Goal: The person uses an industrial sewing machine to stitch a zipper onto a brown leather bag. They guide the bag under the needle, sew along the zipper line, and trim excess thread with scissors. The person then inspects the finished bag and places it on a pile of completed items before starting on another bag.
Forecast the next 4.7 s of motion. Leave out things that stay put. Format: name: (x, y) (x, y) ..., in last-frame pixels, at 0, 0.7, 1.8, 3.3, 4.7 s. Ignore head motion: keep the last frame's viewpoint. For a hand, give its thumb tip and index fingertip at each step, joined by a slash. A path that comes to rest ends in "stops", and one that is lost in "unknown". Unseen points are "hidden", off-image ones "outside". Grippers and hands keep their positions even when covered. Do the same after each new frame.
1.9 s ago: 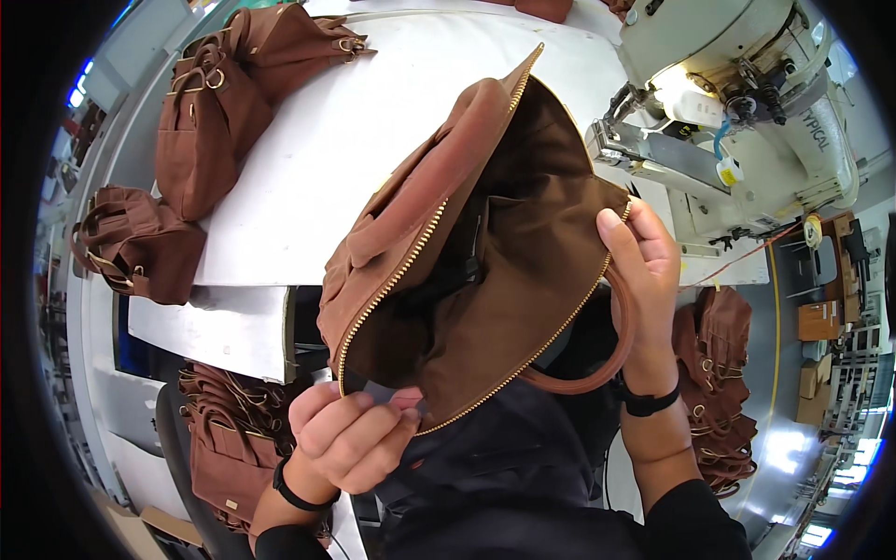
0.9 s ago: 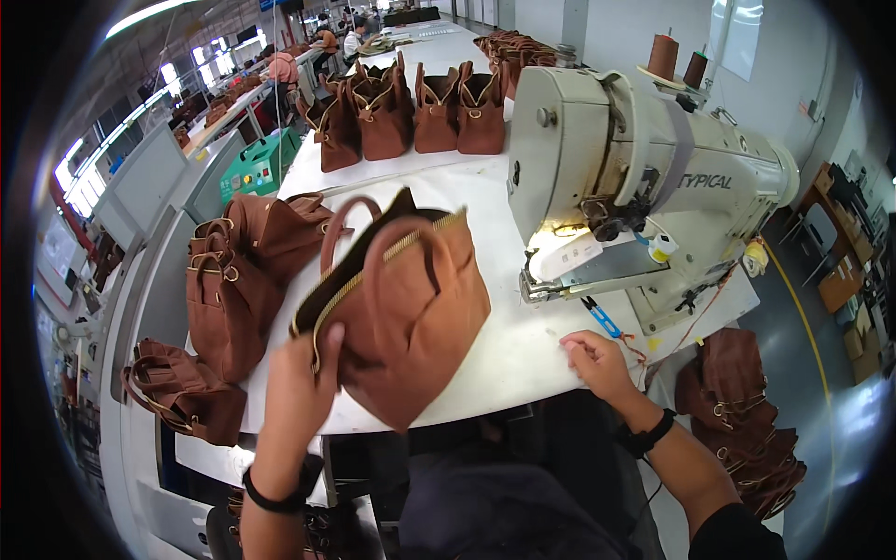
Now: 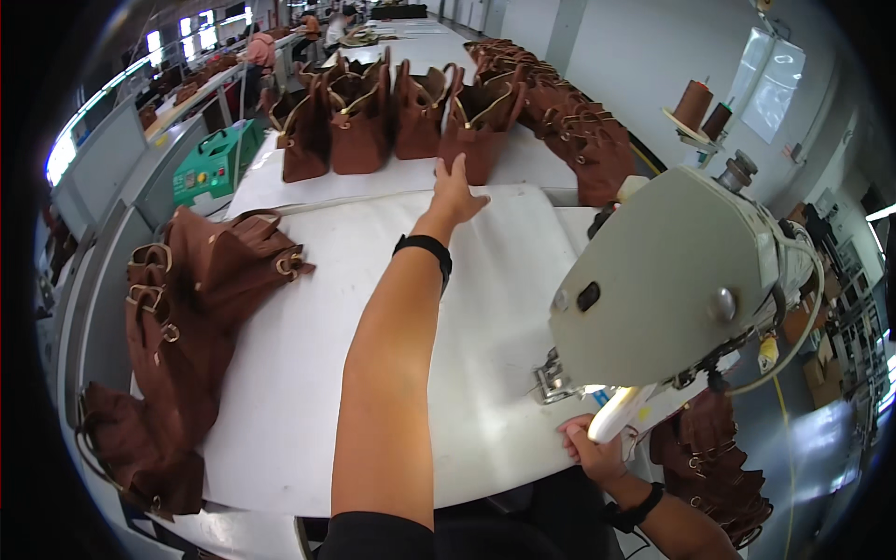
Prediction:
brown leather zippered handbag: (479, 130) (464, 152) stops
brown leather zippered handbag: (143, 451) (143, 451) (281, 401) (342, 433) (371, 284)
right hand: (572, 430)/(564, 434) (563, 412)/(555, 419) (556, 421)/(549, 422) (451, 489)/(463, 496) (577, 387)/(591, 350)

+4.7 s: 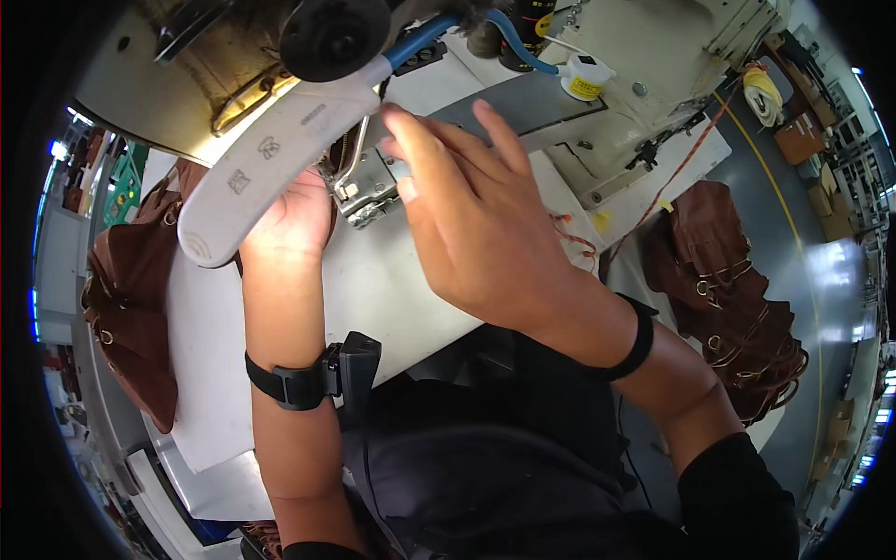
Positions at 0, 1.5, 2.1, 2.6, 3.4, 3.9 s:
brown leather zippered handbag: (210, 189) (256, 200) (303, 163) (333, 125) (325, 121) (273, 179)
left hand: (236, 123)/(275, 97) (256, 210)/(293, 162) (325, 182)/(361, 171) (368, 132)/(397, 108) (366, 121)/(390, 104) (303, 173)/(335, 138)
right hand: (409, 191)/(392, 127) (399, 241)/(390, 161) (457, 148)/(448, 116) (439, 94)/(448, 77) (448, 60)/(452, 46) (403, 144)/(401, 133)

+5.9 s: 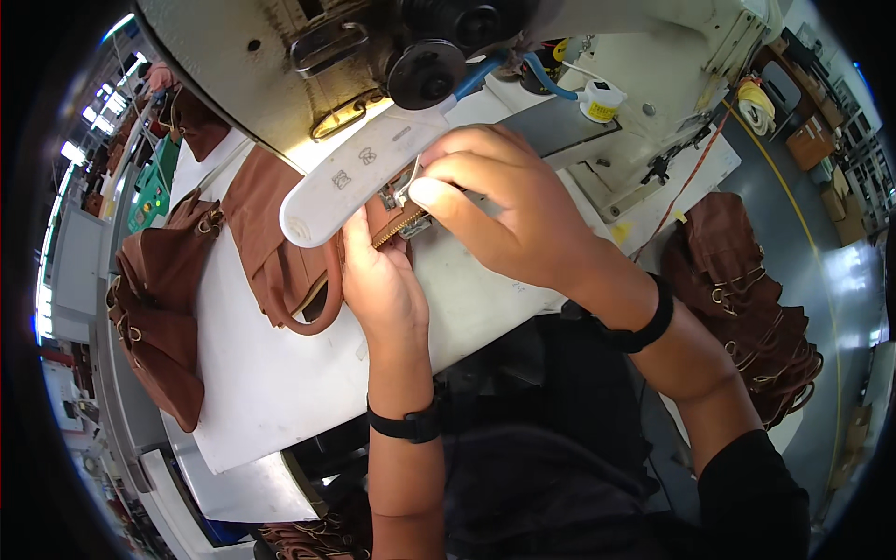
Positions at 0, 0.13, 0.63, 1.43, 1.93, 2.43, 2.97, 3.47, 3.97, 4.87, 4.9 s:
brown leather zippered handbag: (287, 231) (291, 223) (298, 245) (311, 204) (301, 208) (288, 219) (283, 224) (280, 225) (282, 230) (272, 228) (270, 227)
left hand: (342, 196)/(355, 174) (348, 193)/(358, 171) (336, 199)/(357, 160) (349, 194)/(385, 148) (338, 199)/(367, 151) (352, 191)/(371, 161) (348, 194)/(369, 165) (362, 206)/(356, 181) (359, 207)/(379, 193) (365, 213)/(375, 192) (366, 214)/(378, 192)
right hand: (426, 204)/(428, 183) (458, 211)/(447, 172) (427, 186)/(435, 180) (428, 142)/(437, 143) (404, 158)/(405, 148) (409, 152)/(416, 155) (400, 159)/(413, 161) (399, 166)/(423, 149) (415, 165)/(425, 131) (428, 175)/(443, 141) (429, 175)/(444, 142)

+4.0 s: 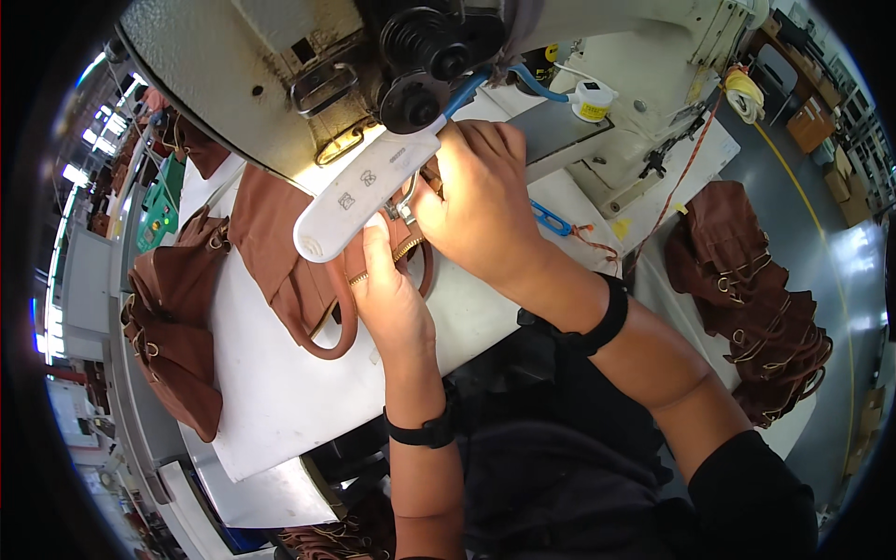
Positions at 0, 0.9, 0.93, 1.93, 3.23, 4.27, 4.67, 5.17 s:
brown leather zippered handbag: (291, 245) (282, 244) (280, 243) (272, 252) (276, 241) (297, 226) stops
left hand: (364, 219)/(382, 204) (370, 224)/(378, 203) (371, 225)/(381, 204) (388, 239)/(378, 239) (371, 271)/(394, 236) (393, 274)/(397, 234) (380, 272)/(398, 228) (376, 279)/(401, 231)
right hand: (415, 176)/(421, 143) (428, 185)/(439, 153) (429, 185)/(440, 153) (422, 187)/(432, 159) (424, 184)/(436, 162) unknown

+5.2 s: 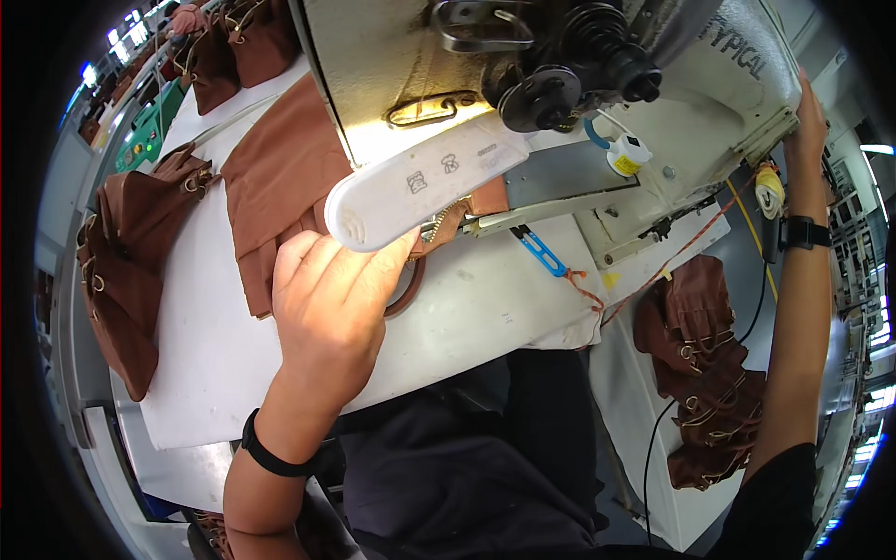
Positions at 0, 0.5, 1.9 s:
brown leather zippered handbag: (290, 189) (290, 189) (296, 230)
left hand: (365, 273)/(410, 229) (371, 266)/(410, 226) (359, 254)/(387, 230)
right hand: (801, 73)/(791, 71) (805, 84)/(792, 78) (643, 241)/(641, 229)

